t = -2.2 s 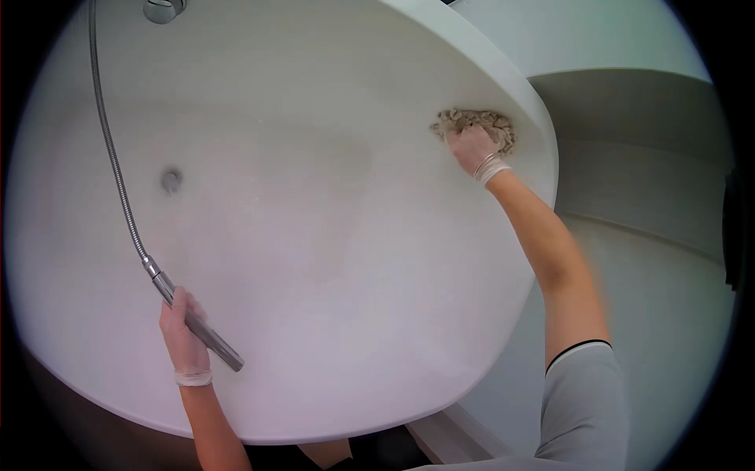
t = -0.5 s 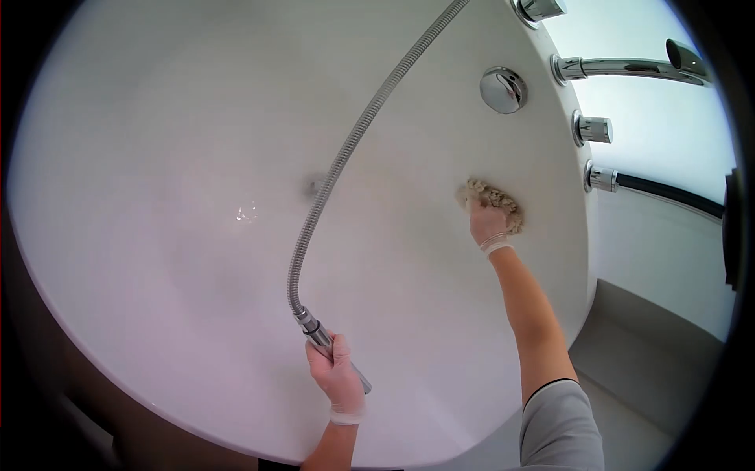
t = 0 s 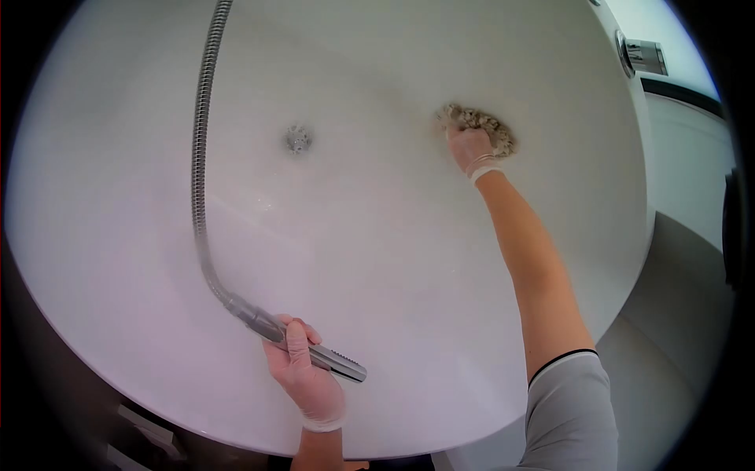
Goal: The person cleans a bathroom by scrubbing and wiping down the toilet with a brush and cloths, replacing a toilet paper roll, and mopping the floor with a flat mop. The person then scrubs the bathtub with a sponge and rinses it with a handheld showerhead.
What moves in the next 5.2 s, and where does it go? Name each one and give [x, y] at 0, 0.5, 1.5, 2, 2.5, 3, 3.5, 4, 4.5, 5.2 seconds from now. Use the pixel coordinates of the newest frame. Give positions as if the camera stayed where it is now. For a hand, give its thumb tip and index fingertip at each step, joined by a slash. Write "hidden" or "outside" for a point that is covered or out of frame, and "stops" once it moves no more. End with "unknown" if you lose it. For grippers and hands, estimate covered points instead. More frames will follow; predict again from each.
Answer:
beige fluffy scrub sponge with handle: [478, 127] [486, 299] [594, 214] [435, 275] [501, 271] [564, 299] [490, 353] [592, 349] [604, 339] [606, 344]
chrome handheld showerhead: [300, 344] [362, 350] [366, 365] [350, 369] [347, 370] [421, 367] outside [518, 455] [616, 320] [663, 275]
left hand: [289, 325]/[297, 321] [352, 325]/[357, 338] [364, 333]/[360, 353] [356, 335]/[352, 329] [352, 336]/[353, 338] [430, 298]/[415, 306] [458, 412]/[434, 428] [551, 401]/[530, 406] [634, 281]/[628, 285] [681, 239]/[678, 247]
right hand: [459, 141]/[459, 130] [474, 299]/[475, 294] [583, 210]/[580, 209] [423, 268]/[423, 267] [486, 266]/[483, 267] [554, 297]/[552, 295] [505, 339]/[502, 343] [604, 351]/[595, 341] [616, 342]/[609, 331] [616, 347]/[610, 335]

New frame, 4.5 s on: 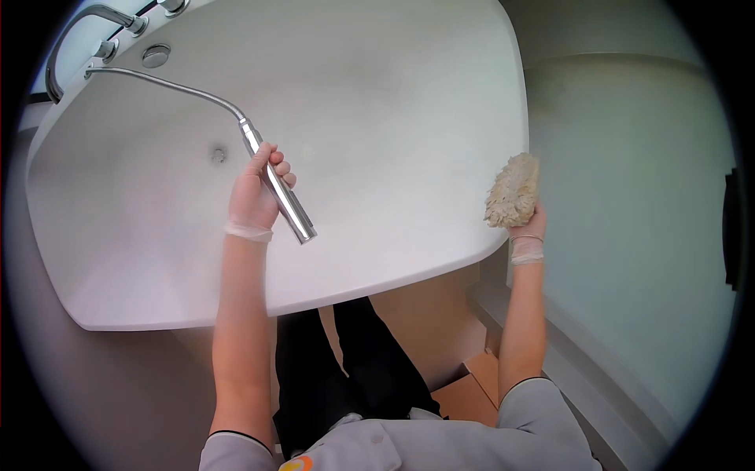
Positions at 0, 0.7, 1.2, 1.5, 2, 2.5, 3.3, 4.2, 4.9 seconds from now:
beige fluffy scrub sponge with handle: [513, 191] [517, 197] [539, 180] [538, 180] [527, 200] [376, 289] [376, 246] [361, 255] [361, 276]
chrome handheld showerhead: [278, 185] [273, 113] [270, 237] [222, 270] [277, 222] [201, 275] [265, 263] [281, 246] [313, 242]
left hand: [265, 143]/[275, 147] [232, 82]/[245, 86] [253, 197]/[265, 200] [216, 229]/[222, 234] [266, 175]/[277, 181] [178, 230]/[185, 239] [247, 222]/[255, 234] [261, 209]/[266, 217] [294, 205]/[301, 213]
right hand: [535, 190]/[521, 177] [539, 196]/[524, 183] [558, 180]/[543, 168] [560, 178]/[544, 167] [542, 186]/[533, 192] [381, 261]/[389, 268] [393, 240]/[379, 230] [374, 239]/[357, 237] [372, 249]/[353, 252]

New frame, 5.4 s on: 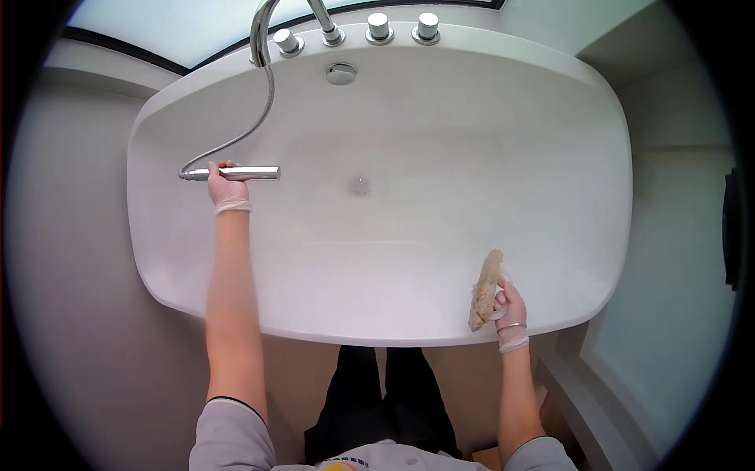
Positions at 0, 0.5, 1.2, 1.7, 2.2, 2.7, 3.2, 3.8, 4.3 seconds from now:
chrome handheld showerhead: [235, 173] [369, 116] [313, 273] [142, 216] [186, 125] [135, 179] [250, 246] [187, 210] [262, 131]
left hand: [207, 163]/[220, 163] [336, 91]/[347, 98] [326, 258]/[321, 263] [144, 189]/[140, 199] [187, 85]/[189, 95] [155, 157]/[146, 167] [260, 222]/[263, 229] [192, 189]/[191, 196] [242, 108]/[249, 111]
right hand: [507, 282]/[495, 281] [524, 291]/[511, 284] [511, 286]/[499, 281] [515, 288]/[503, 282] [518, 291]/[505, 282] [515, 293]/[502, 283] [515, 289]/[501, 278] stops

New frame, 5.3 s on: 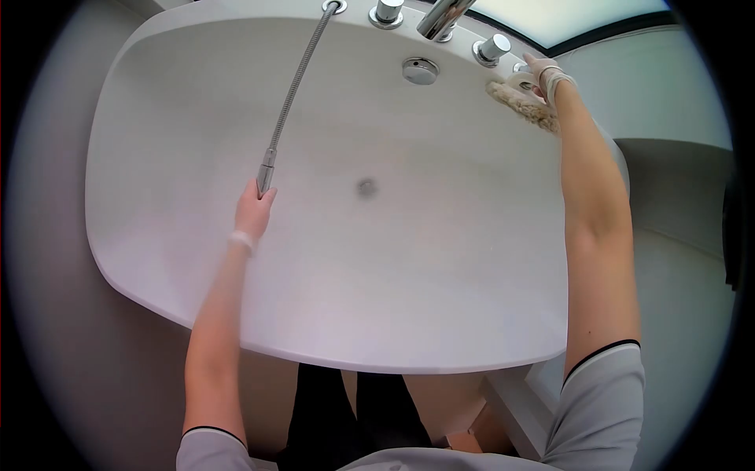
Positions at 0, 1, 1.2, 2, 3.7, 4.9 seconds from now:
beige fluffy scrub sponge with handle: [523, 104] [469, 240] [448, 282] [498, 246] [388, 253] [390, 120]
chrome handheld showerhead: [262, 192] [209, 70] outside outside [348, 3] [348, 3]
left hand: [274, 190]/[263, 193] [214, 73]/[204, 67] outside outside outside [253, 322]/[250, 318]
right hand: [523, 55]/[528, 73] [475, 211]/[483, 217] [450, 266]/[461, 268] [523, 233]/[512, 242] [399, 239]/[401, 235] [382, 77]/[417, 82]

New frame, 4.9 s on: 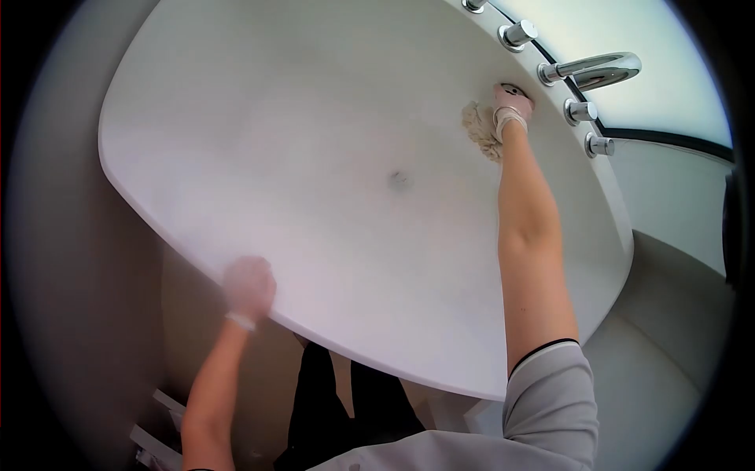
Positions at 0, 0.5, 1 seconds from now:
beige fluffy scrub sponge with handle: [483, 128] [461, 132] [380, 249]
left hand: [266, 274]/[265, 269] [271, 275]/[269, 266] [263, 284]/[260, 285]
right hand: [496, 86]/[523, 106] [471, 103]/[474, 119] [371, 213]/[376, 218]

